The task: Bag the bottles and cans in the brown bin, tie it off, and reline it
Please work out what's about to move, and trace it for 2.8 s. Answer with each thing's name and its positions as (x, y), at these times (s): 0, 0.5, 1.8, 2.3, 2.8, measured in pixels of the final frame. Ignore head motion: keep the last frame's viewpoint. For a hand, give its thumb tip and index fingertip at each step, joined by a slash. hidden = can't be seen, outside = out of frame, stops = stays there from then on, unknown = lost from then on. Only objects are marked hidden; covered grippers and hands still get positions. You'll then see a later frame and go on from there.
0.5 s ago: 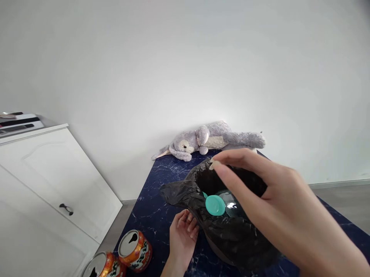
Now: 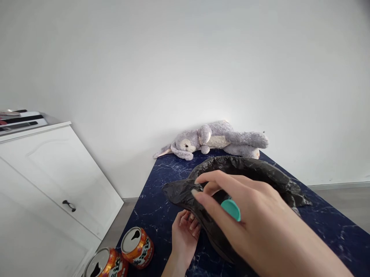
orange soda can: (138, 248) (127, 249) (232, 158) (217, 186) (217, 186)
right hand: (200, 193)/(195, 187) (131, 263)/(124, 233) (229, 170)/(234, 138) (220, 169)/(212, 153) (112, 268)/(109, 254)

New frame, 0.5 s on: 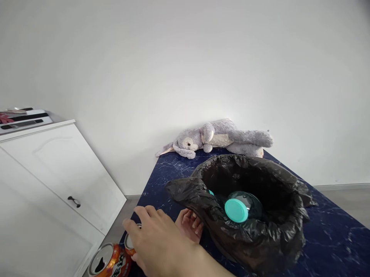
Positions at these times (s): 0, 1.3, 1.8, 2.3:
orange soda can: (131, 245) (237, 155) (221, 184) (221, 184)
right hand: (135, 259)/(128, 229) (234, 168)/(240, 135) (226, 167)/(217, 150) (116, 263)/(113, 249)

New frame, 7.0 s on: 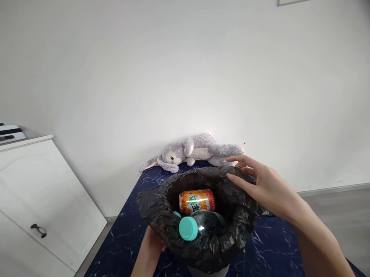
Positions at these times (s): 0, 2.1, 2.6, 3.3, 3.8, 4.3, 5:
black trash bag: (202, 219) (205, 207) (205, 200) (199, 200) (199, 204) (193, 218) (182, 216)
brown plastic bin: (205, 246) (204, 236) stops
left hand: (155, 218)/(160, 222) (123, 216)/(120, 198) (113, 215)/(127, 207) (161, 181)/(160, 177) (153, 175)/(165, 186) (188, 213)/(186, 202) (172, 191)/(167, 202)
right hand: (229, 173)/(225, 162) (267, 167)/(261, 139) (297, 140)/(296, 141) (233, 168)/(220, 163) (250, 149)/(246, 158) (207, 192)/(203, 201) (198, 208)/(199, 211)

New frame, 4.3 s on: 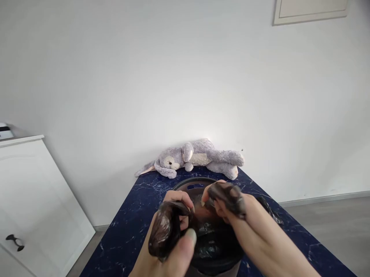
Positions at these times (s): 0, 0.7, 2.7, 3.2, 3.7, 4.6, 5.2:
black trash bag: (201, 229) (188, 227) (178, 237) (198, 247) (200, 239) (195, 231) (192, 228)
left hand: (197, 224)/(192, 211) (177, 198)/(171, 211) unknown
right hand: (216, 200)/(211, 210) (206, 219)/(207, 221) (179, 244)/(176, 253) (193, 205)/(200, 244) (207, 264)/outside (204, 217)/(182, 213) (194, 224)/(176, 215)

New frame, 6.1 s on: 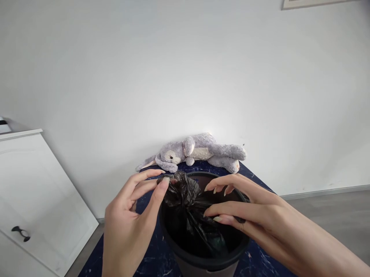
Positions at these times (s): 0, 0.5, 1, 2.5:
black trash bag: (195, 215) (196, 218) (195, 222) (186, 219)
left hand: (169, 178)/(160, 177) (188, 208)/(182, 195) (205, 220)/(212, 190) (173, 184)/(183, 180)
right hand: (224, 215)/(204, 215) (198, 236)/(191, 253) (201, 226)/(196, 249) (196, 217)/(189, 204)

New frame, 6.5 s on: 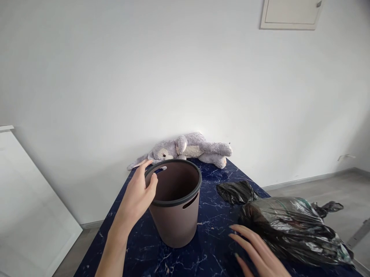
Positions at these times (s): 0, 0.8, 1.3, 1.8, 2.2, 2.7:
brown plastic bin: (174, 203) (177, 196) (178, 191) (180, 193) (179, 200) (175, 207)
folded black bin liner: (237, 192) (237, 192) (237, 192) (225, 196) (225, 199) (218, 205)
left hand: (155, 172)/(153, 161) (158, 168)/(152, 161) (160, 167)/(154, 162) (161, 167)/(158, 165) (165, 169)/(163, 167) (162, 173)/(154, 164)
right hand: (230, 256)/(221, 233) (211, 215)/(217, 202) (209, 216)/(213, 202) (213, 215)/(211, 210) (216, 216)/(212, 209) (219, 192)/(217, 189)

